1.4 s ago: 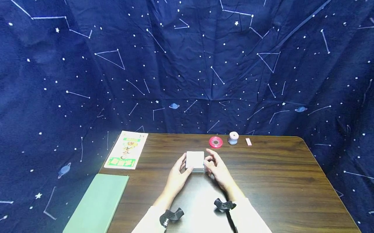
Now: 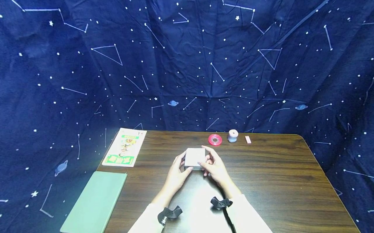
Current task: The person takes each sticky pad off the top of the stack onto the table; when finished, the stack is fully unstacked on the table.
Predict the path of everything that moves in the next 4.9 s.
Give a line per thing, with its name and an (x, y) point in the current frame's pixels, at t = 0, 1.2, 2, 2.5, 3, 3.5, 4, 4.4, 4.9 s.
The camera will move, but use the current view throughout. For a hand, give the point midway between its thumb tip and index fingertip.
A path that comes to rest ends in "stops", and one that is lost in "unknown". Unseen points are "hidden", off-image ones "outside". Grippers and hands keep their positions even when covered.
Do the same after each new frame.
pale square sticky pad: (195, 157) (220, 152) (217, 156) stops
right hand: (193, 153) (217, 146) (214, 151) (215, 149) (214, 146) (200, 151) (193, 154) stops

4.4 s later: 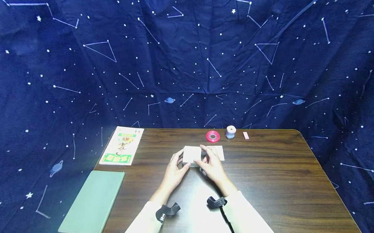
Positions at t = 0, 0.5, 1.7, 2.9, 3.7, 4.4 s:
pale square sticky pad: (192, 154) (192, 154) (195, 153) (226, 149) (239, 150) (239, 153)
right hand: (190, 152) (191, 152) (194, 151) (225, 144) (236, 143) (236, 147)

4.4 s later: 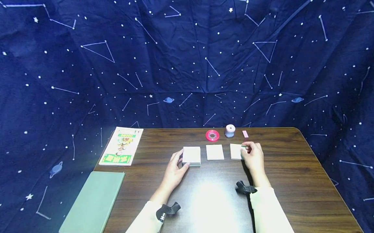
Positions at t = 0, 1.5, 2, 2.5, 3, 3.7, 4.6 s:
pale square sticky pad: (192, 155) (192, 155) (192, 155) (192, 155) (192, 155) (193, 155) (199, 156)
right hand: (235, 146) (218, 141) (197, 150) (192, 153) (192, 153) (192, 153) (196, 153)

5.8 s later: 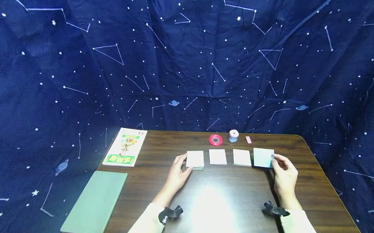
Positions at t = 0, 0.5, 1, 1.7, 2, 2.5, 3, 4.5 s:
right hand: (263, 156) (266, 156) (262, 158) (267, 157) (264, 156) (231, 155) (200, 156) (194, 157)

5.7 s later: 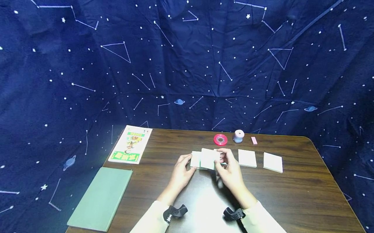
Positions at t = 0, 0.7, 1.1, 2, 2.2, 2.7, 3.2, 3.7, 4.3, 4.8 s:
pale green sticky pad: (210, 159) (221, 177) (223, 178) (224, 181) stops
right hand: (208, 156) (218, 168) (217, 170) (218, 174) (218, 174) (220, 167) (218, 161) (204, 158) (194, 160) (195, 160)

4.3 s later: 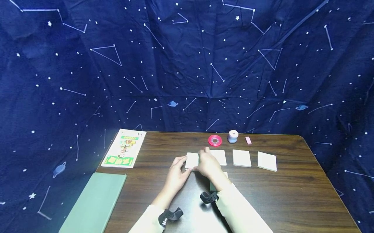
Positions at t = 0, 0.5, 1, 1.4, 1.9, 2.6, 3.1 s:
pale green sticky pad: (194, 161) (194, 160) (194, 160) (194, 160) (193, 159) (219, 156) (247, 173)
right hand: (189, 162) (190, 162) (189, 161) (189, 159) (187, 153) (215, 150) (243, 165)

